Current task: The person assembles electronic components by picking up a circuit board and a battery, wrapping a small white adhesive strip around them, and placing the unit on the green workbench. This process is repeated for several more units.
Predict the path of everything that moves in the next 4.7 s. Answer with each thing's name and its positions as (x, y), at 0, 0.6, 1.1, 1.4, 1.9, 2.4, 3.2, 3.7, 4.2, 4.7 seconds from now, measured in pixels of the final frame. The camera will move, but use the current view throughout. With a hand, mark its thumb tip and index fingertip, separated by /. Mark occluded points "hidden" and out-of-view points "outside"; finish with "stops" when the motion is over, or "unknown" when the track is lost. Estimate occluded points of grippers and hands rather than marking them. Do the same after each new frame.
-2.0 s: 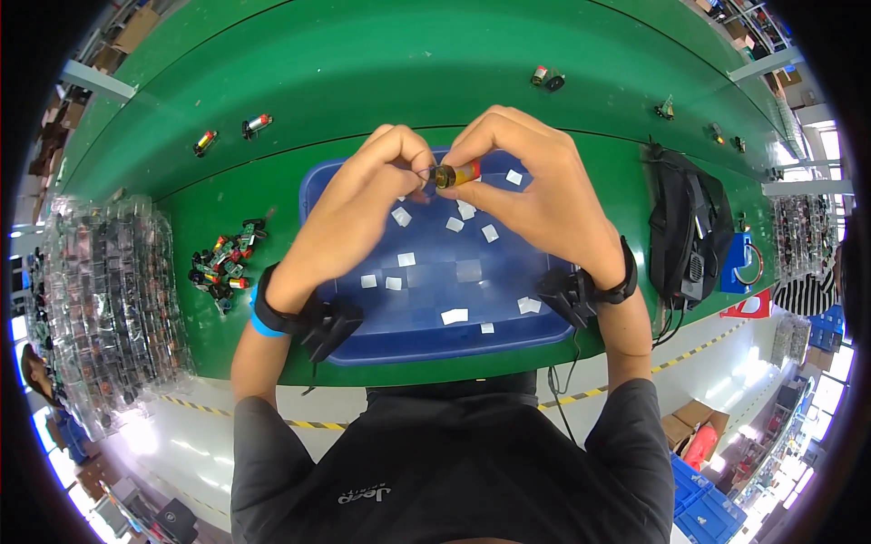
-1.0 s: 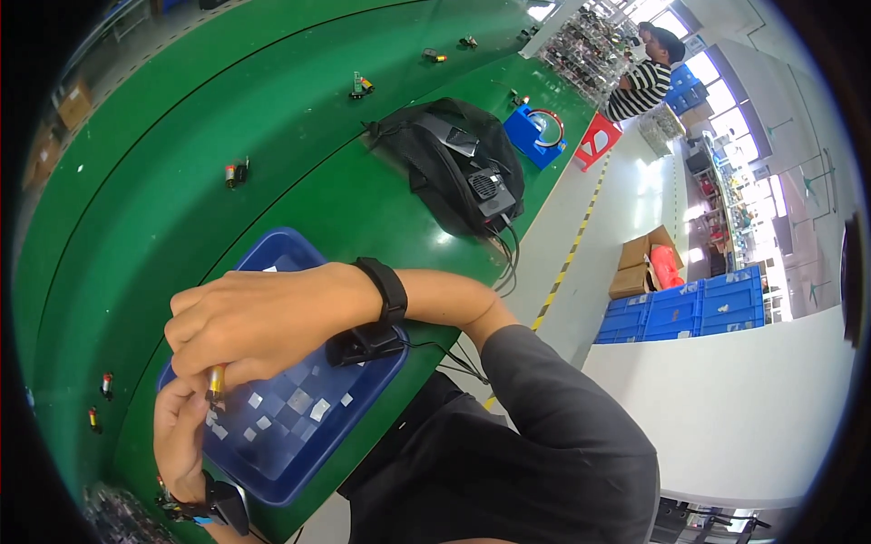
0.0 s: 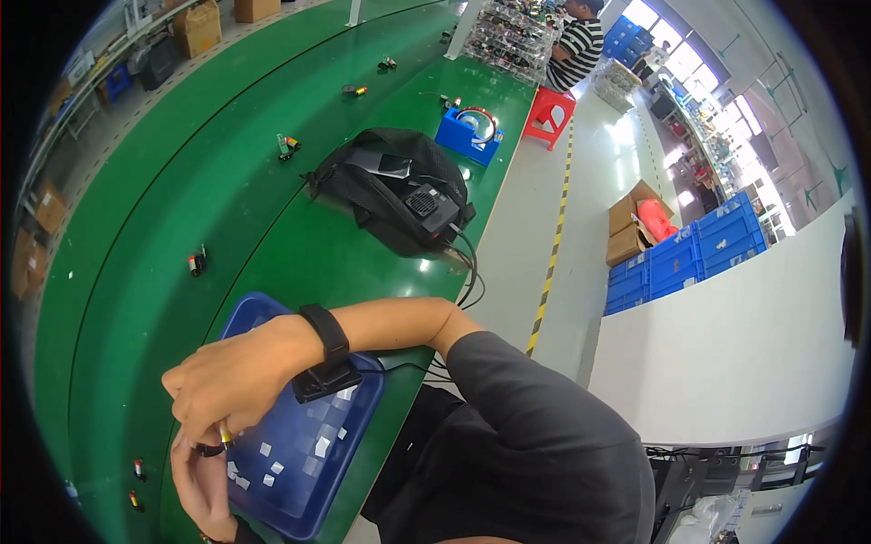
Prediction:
battery and circuit board unit: (220, 439) (208, 429) (197, 418) (190, 411) (185, 431) (187, 425) (157, 436) (154, 445) (153, 408) (154, 386)
left hand: (179, 436)/(195, 409) (176, 425)/(184, 403) (208, 436)/(198, 406) (197, 427)/(178, 398) (192, 448)/(161, 418) (197, 437)/(166, 421) (168, 447)/(149, 436) (171, 446)/(142, 433) (166, 450)/(138, 444) (148, 384)/(154, 387)
right hand: (228, 439)/(222, 435) (217, 435)/(212, 421) (223, 426)/(220, 416) (207, 417)/(178, 421) (198, 441)/(178, 422) (183, 425)/(178, 421) (170, 437)/(194, 444) (165, 438)/(189, 448) (167, 448)/(192, 463) (211, 492)/(179, 479)

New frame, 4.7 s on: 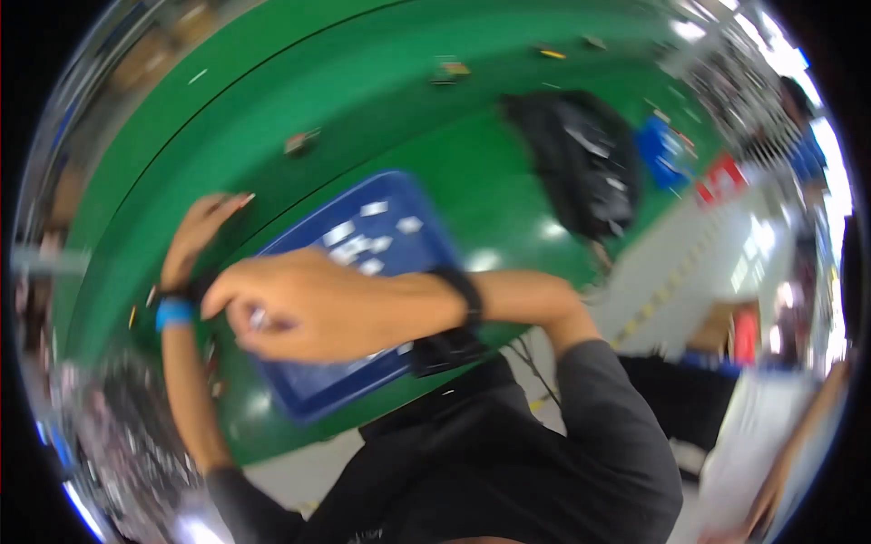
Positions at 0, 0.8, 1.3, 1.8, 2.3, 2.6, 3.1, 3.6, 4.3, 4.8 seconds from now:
battery and circuit board unit: (242, 203) (194, 237) stops
battery and circuit board unit: (299, 141) hidden hidden (329, 177) (328, 191) (330, 192) (335, 209) (309, 195) (323, 166) (328, 193)
left hand: (238, 198)/(241, 204) (324, 136)/(310, 140) (308, 143)/(305, 136) (273, 228)/(252, 229) (299, 248)/(268, 233) (304, 252)/(276, 236) (307, 268)/(287, 265) (271, 237)/(300, 258) (262, 229)/(273, 229) (290, 246)/(285, 245)
right hand: (248, 339)/(220, 309) (332, 396)/(309, 391) (332, 350)/(311, 350) (298, 207)/(278, 187) (328, 212)/(314, 213) (333, 216)/(323, 214) (337, 205)/(324, 207) (319, 224)/(305, 223) (333, 183)/(333, 178) (313, 212)/(295, 190)

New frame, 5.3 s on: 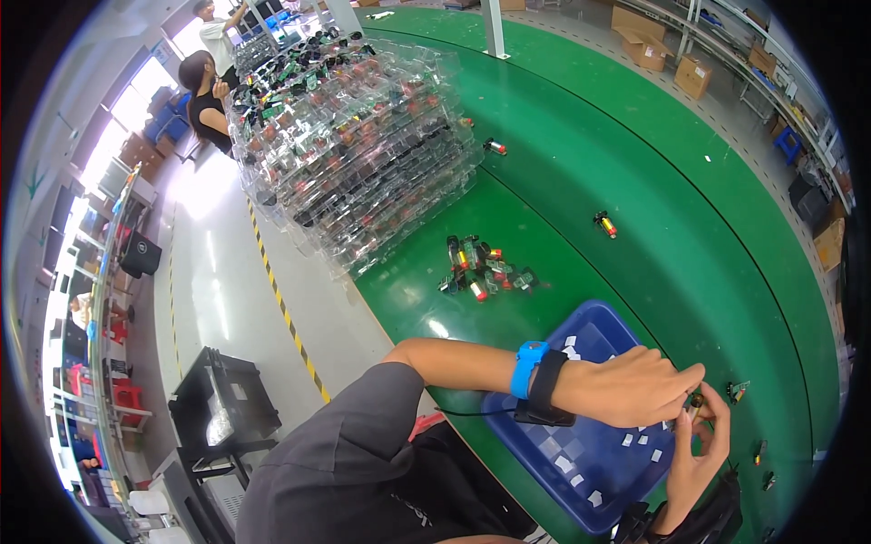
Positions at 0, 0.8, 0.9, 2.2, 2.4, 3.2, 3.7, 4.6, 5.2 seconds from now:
battery and circuit board unit: (694, 404) (677, 422) (677, 422) (651, 370) (652, 368) (679, 403) (688, 417) (667, 426) (628, 296)
left hand: (673, 406)/(675, 384) (693, 406)/(681, 417) (693, 403)/(681, 416) (665, 404)/(668, 389) (667, 398)/(668, 382) (681, 420)/(703, 392) (680, 432)/(703, 406) (703, 413)/(708, 393) (647, 259)/(639, 247)
right hand: (684, 416)/(701, 391) (674, 436)/(685, 433) (675, 435)/(684, 432) (667, 427)/(675, 434) (672, 431)/(681, 434) (672, 431)/(689, 429) (694, 432)/(693, 426) (719, 410)/(708, 398) (657, 411)/(670, 374)

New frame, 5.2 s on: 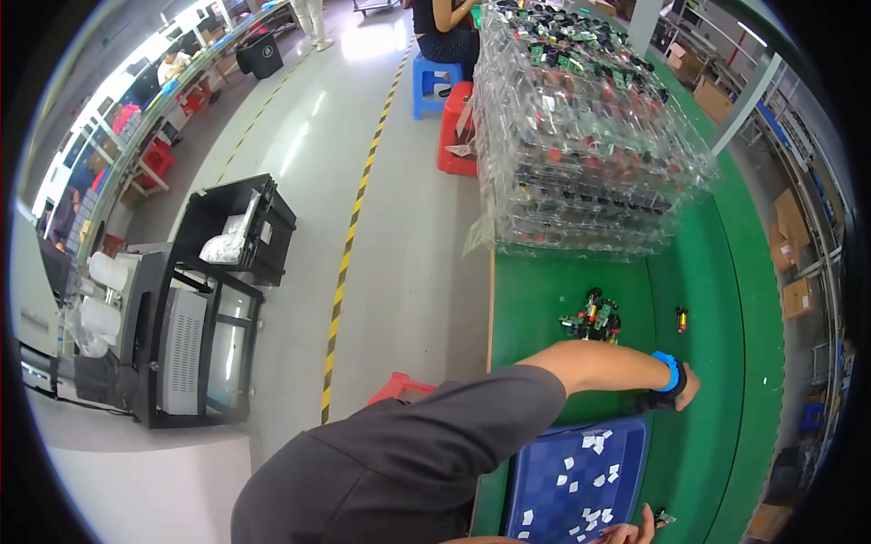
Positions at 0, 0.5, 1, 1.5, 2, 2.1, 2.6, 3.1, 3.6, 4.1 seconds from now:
battery and circuit board unit: (691, 442) (694, 383) stops
battery and circuit board unit: (663, 518) (656, 526) (649, 535) outside outside outside outside outside (643, 543) (645, 542)
left hand: (678, 414)/(680, 400) (651, 520)/(660, 514) (654, 511)/(669, 509) outside (637, 540)/(656, 535) (644, 543)/(658, 536) outside outside/(632, 540) outside/(645, 535) (656, 542)/(648, 529)
right hand: (625, 528)/(649, 510) outside/(639, 542) outside outside outside outside outside outside outside outside

